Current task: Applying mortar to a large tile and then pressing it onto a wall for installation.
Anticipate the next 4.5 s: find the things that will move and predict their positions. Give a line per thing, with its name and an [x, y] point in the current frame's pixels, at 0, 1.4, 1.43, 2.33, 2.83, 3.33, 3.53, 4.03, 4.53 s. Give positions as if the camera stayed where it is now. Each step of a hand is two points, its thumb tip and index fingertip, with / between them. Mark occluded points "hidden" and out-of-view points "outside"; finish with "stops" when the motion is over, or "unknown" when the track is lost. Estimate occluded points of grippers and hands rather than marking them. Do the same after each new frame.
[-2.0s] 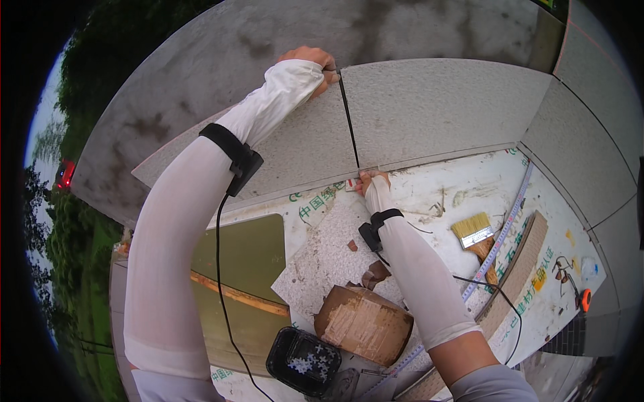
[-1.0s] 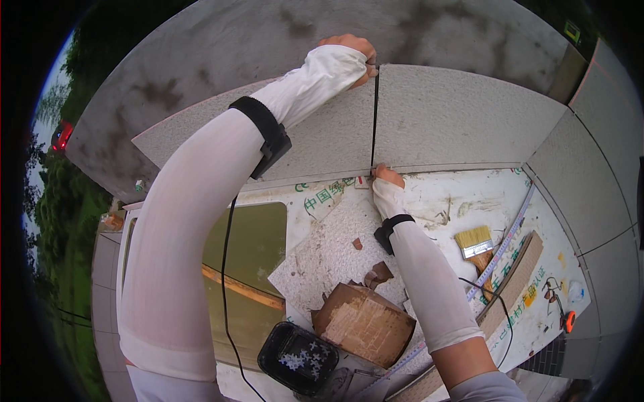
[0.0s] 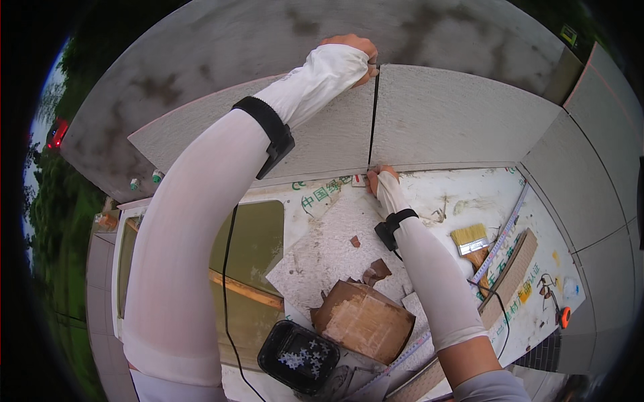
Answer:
large grey textured tile: [294, 131] [263, 125] stops
left hand: [366, 71]/[357, 65] [319, 149]/[315, 132] [319, 150]/[314, 132] [365, 170]/[364, 173] [364, 168]/[366, 173] [365, 169]/[366, 173] [363, 168]/[364, 173] [365, 172]/[366, 182] [362, 171]/[356, 179]
right hand: [369, 169]/[373, 177] [366, 168]/[359, 174] [366, 168]/[359, 174] [399, 187]/[395, 195] [398, 189]/[393, 195] [397, 189]/[394, 196] stops

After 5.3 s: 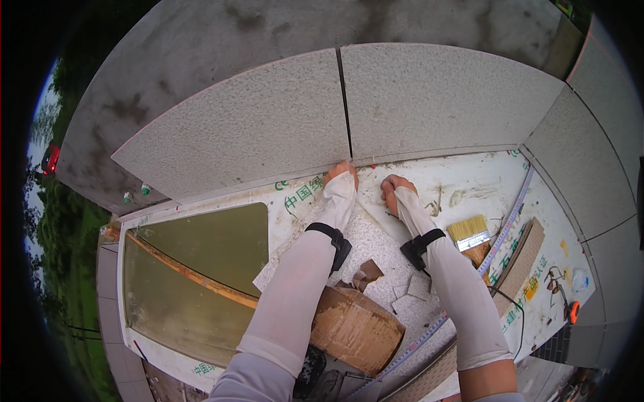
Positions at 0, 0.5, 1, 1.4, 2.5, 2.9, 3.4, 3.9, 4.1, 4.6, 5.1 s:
large grey textured tile: [241, 124] [241, 124] [241, 124] [241, 124] [243, 126] [240, 127] [239, 128] [240, 129] [239, 126] [208, 148] [208, 148]
left hand: [351, 164]/[346, 172] [340, 163]/[334, 169] [349, 166]/[339, 169] [349, 165]/[339, 169] [171, 164]/[143, 174] [159, 164]/[139, 175] [161, 170]/[139, 176] [163, 170]/[139, 176] [161, 170]/[138, 178] [126, 220]/[116, 208] [124, 205]/[121, 197]
right hand: [386, 183]/[387, 189] [387, 182]/[387, 186] [385, 184]/[384, 187] [386, 183]/[386, 187] [373, 162]/[377, 159] [387, 172]/[393, 169] [376, 162]/[385, 167] [374, 169]/[382, 172] [383, 170]/[393, 172] [373, 232]/[383, 230] [246, 293]/[262, 289]

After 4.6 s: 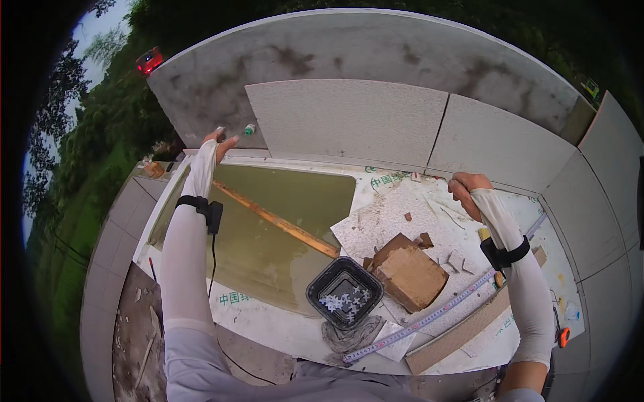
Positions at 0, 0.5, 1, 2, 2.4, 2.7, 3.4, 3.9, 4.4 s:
left hand: [241, 139]/[228, 128] [239, 130]/[233, 124] [267, 108]/[264, 102] [265, 102]/[265, 103] [266, 101]/[267, 104] [265, 99]/[266, 103] [263, 102]/[265, 104] [260, 101]/[261, 104] [248, 113]/[247, 110]
right hand: [454, 186]/[456, 193] [380, 194]/[386, 199] [294, 170]/[303, 175] [289, 161]/[294, 163] [289, 162]/[294, 164] [289, 163]/[293, 165] [289, 165]/[291, 167] [279, 163]/[281, 165] [284, 153]/[288, 153]

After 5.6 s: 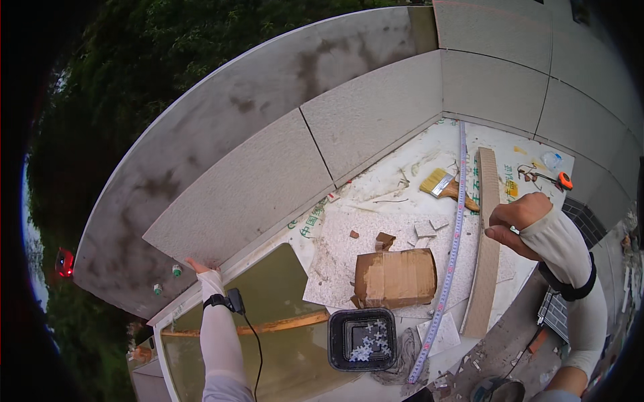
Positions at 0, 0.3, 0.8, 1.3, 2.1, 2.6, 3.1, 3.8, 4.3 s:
large grey textured tile: [241, 196] [241, 196] [241, 196] [241, 196] [243, 197] [246, 190] [246, 197] [228, 199] [225, 214]
left hand: [185, 257]/[198, 259] [186, 263]/[199, 264] [207, 278]/[205, 282] [216, 273]/[210, 280] [220, 273]/[214, 275] [222, 271]/[217, 273] [223, 273]/[218, 275] [178, 248]/[167, 252] [179, 251]/[170, 253]
right hand: [492, 235]/[504, 230] [477, 229]/[485, 223] [456, 259]/[460, 252] [340, 320]/[349, 311] [205, 281]/[215, 278] [203, 258]/[213, 256] [192, 257]/[203, 254] [211, 234]/[224, 231] [213, 225]/[226, 217]

